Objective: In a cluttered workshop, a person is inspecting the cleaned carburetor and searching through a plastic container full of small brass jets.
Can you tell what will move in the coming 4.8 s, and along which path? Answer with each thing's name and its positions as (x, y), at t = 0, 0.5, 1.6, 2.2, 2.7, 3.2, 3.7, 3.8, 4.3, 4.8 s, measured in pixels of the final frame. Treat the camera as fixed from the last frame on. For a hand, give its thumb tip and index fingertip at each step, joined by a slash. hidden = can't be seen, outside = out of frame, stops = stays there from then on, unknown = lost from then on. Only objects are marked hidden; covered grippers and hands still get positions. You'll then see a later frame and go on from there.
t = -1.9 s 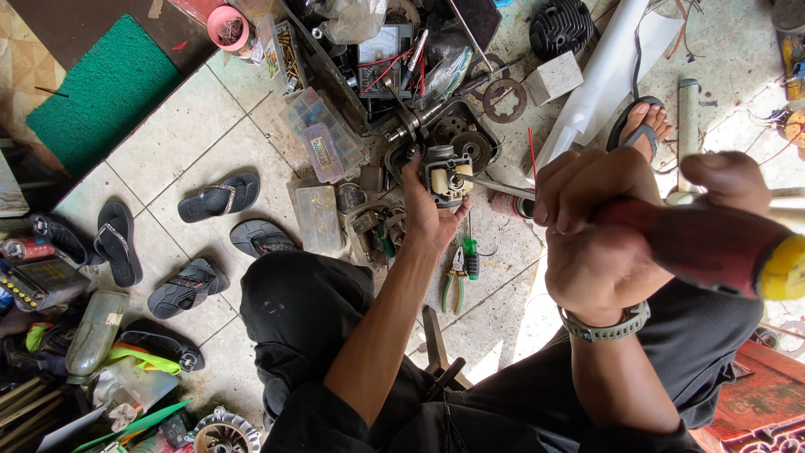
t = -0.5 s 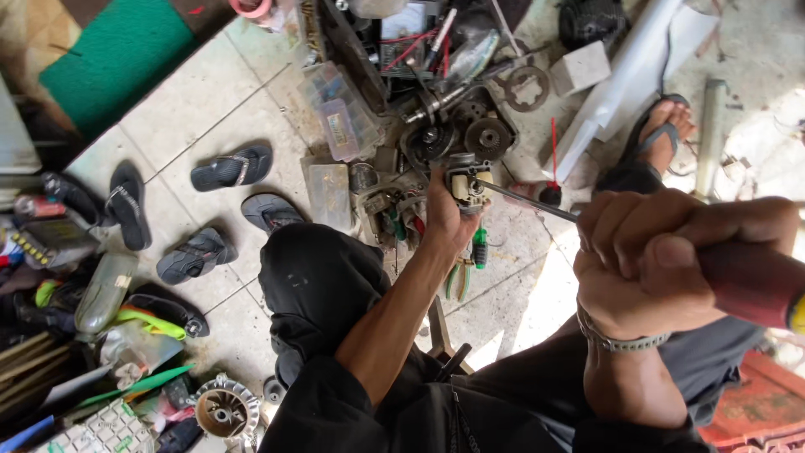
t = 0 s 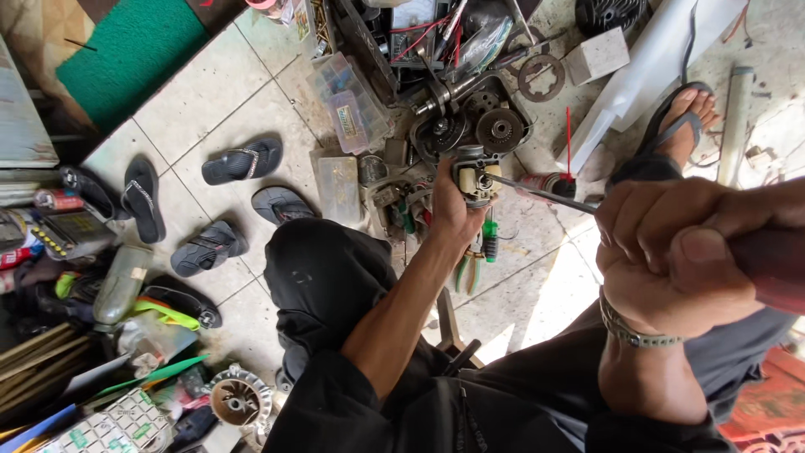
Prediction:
gray carburetor with cream floats: (475, 177) (470, 182) (480, 181) (479, 179) (473, 176) (466, 179) (463, 170) (463, 167) stops
red screwdriver with yellow cap: (660, 234) (652, 238) (647, 261) (683, 252) (601, 194) (572, 187) (600, 186) (600, 191) (580, 195) (579, 196)
left hand: (451, 152)/(472, 153) (454, 157)/(473, 161) (468, 158)/(488, 165) (463, 155)/(486, 163) (456, 155)/(481, 162) (450, 169)/(469, 170) (449, 156)/(469, 154) (448, 154)/(467, 151) (448, 150)/(465, 144) (451, 147)/(469, 145)
right hand: (667, 238)/(679, 261) (662, 255)/(695, 243) (738, 369)/(694, 245) (748, 280)/(692, 287) (592, 253)/(671, 158) (591, 221)/(604, 144) (627, 219)/(687, 175) (640, 229)/(684, 190) (644, 247)/(716, 204) (630, 246)/(718, 199)

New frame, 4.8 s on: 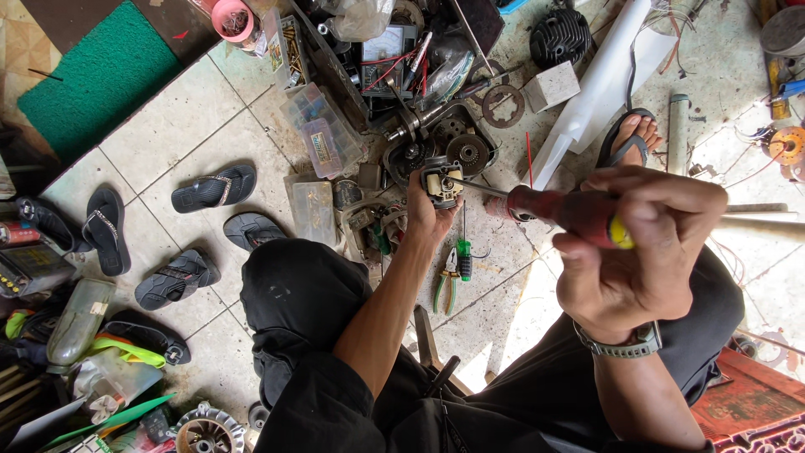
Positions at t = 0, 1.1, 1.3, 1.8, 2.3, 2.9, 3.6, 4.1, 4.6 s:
gray carburetor with cream floats: (441, 182) (453, 194) stops
red screwdriver with yellow cap: (532, 204) (550, 191) (556, 188) (549, 210) (555, 212) (566, 203) (555, 199) (561, 199) (558, 211)
left hand: (425, 168)/(442, 166) (435, 178)/(455, 178) (439, 175)/(460, 176) (441, 168)/(455, 175) stops
right hand: (580, 248)/(643, 201) (488, 195)/(515, 195) (505, 194)/(520, 194) (503, 196)/(498, 212) (496, 190)/(495, 217) (505, 190)/(499, 203) (502, 195)/(507, 195) (508, 189)/(504, 185) (492, 197)/(502, 215)

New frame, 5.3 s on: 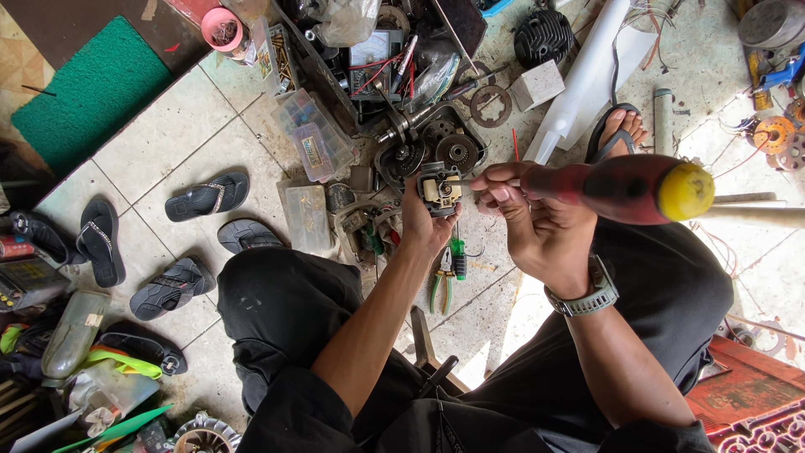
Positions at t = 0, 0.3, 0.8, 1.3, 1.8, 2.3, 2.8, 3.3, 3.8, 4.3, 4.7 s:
gray carburetor with cream floats: (439, 189) (435, 189) (406, 177) (395, 191) (387, 202) (412, 195) (419, 189) (422, 178) (408, 165) (397, 159) (403, 165)
red screwdriver with yellow cap: (545, 182) (543, 179) (574, 155) (460, 203) (446, 193) (444, 175) stops
left hand: (422, 167)/(437, 176) (418, 169)/(433, 178) (390, 168)/(413, 162) (375, 179)/(392, 181) (372, 186)/(385, 192) (394, 168)/(413, 174) (394, 161)/(409, 168) (459, 203)/(395, 131) (446, 193)/(369, 116) (437, 187)/(360, 117) (448, 198)/(373, 118)
right hand: (491, 183)/(488, 180) (495, 184)/(490, 180) (530, 160)/(529, 167) (462, 223)/(467, 222) (452, 208)/(458, 206) (454, 176)/(444, 171) (456, 178)/(440, 180) (467, 173)/(449, 177) (443, 192)/(439, 186) (494, 187)/(444, 187) (470, 205)/(457, 199)

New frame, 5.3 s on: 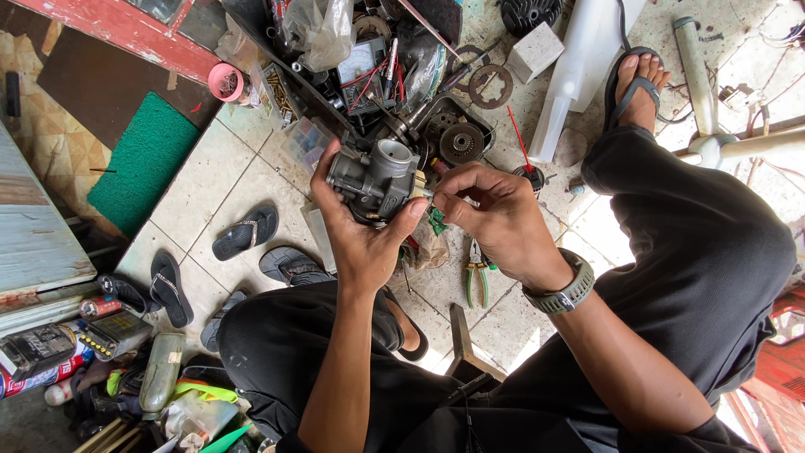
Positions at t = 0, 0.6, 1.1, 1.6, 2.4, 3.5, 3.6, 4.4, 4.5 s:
gray carburetor with cream floats: (376, 180) (381, 181) (391, 181) (394, 187) (390, 184) (391, 182) (390, 182) (398, 191) (399, 191)
small brass jet: (428, 193) (432, 194) (439, 201) (439, 208) (440, 201) (440, 196) (442, 195) (472, 222) (473, 225)
left hand: (431, 201)/(340, 140) (434, 205)/(342, 141) (406, 202)/(356, 147) (371, 212)/(353, 146) (388, 215)/(347, 148) (374, 202)/(349, 150) (373, 199)/(349, 151) (347, 199)/(370, 170) (348, 200)/(369, 170)
right hand: (433, 201)/(438, 196) (440, 202)/(443, 195) (441, 208)/(447, 203) (446, 212)/(451, 213) (447, 209)/(449, 203) (449, 205)/(454, 196) (454, 204)/(457, 195) (489, 223)/(495, 210) (489, 227)/(496, 214)

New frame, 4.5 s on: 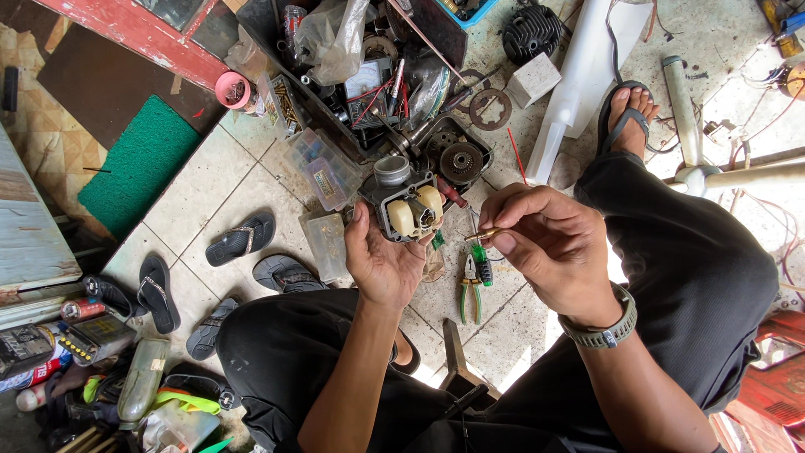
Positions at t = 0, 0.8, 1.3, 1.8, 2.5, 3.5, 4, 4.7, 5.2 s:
gray carburetor with cream floats: (406, 201) (414, 209) (418, 208) (415, 210) (417, 211) (425, 217) (429, 216) (329, 195) (243, 226)
small brass jet: (481, 235) (495, 286) (493, 245) (479, 238) (486, 238) (484, 225) (481, 220) (529, 180) (526, 178)
left hand: (356, 208)/(378, 180) (371, 211)/(391, 186) (374, 211)/(394, 191) (373, 211)/(397, 186) (374, 211)/(404, 185) (380, 205)/(426, 185) (386, 205)/(431, 187) (289, 200)/(339, 176) (203, 237)/(244, 206)
right hand: (496, 238)/(503, 226) (511, 289)/(518, 279) (500, 251)/(506, 240) (485, 261)/(496, 228) (487, 262)/(509, 232) (485, 238)/(484, 215) (485, 232)/(480, 214) (529, 190)/(537, 177) (523, 184)/(522, 172)

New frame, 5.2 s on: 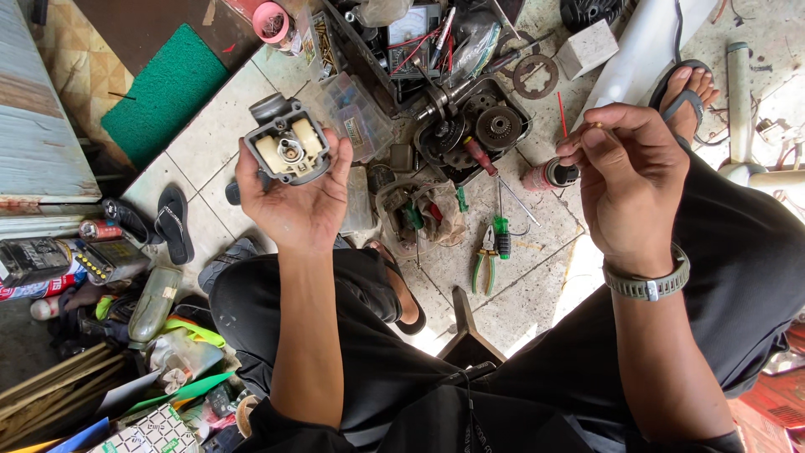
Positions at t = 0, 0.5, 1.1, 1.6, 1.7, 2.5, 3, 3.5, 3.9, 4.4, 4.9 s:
gray carburetor with cream floats: (287, 143) (343, 149) (376, 212) (424, 232) (444, 239) (516, 234) (544, 234) (504, 209) (522, 227) (546, 252) (534, 241)
small brass jet: (595, 126) (576, 146) (590, 223) (603, 298) (592, 298) hidden hidden hidden hidden hidden hidden
left hand: (246, 147)/(290, 122) (299, 151)/(350, 126) (327, 209)/(381, 175) (383, 231)/(435, 205) (404, 228)/(452, 218) (489, 212)/(511, 207) (516, 217)/(529, 200) (473, 191)/(511, 197) (489, 207)/(524, 206) (518, 238)/(532, 205) (497, 224)/(516, 202)
right hand: (590, 131)/(592, 118) (565, 159)/(574, 143) (631, 301)/(641, 289) (600, 312)/(613, 291) (587, 310)/(597, 289) (603, 268)/(605, 252) (621, 262)/(623, 248) (663, 246)/(664, 231) (624, 262)/(622, 242) (608, 300)/(608, 267) (606, 296)/(604, 260)

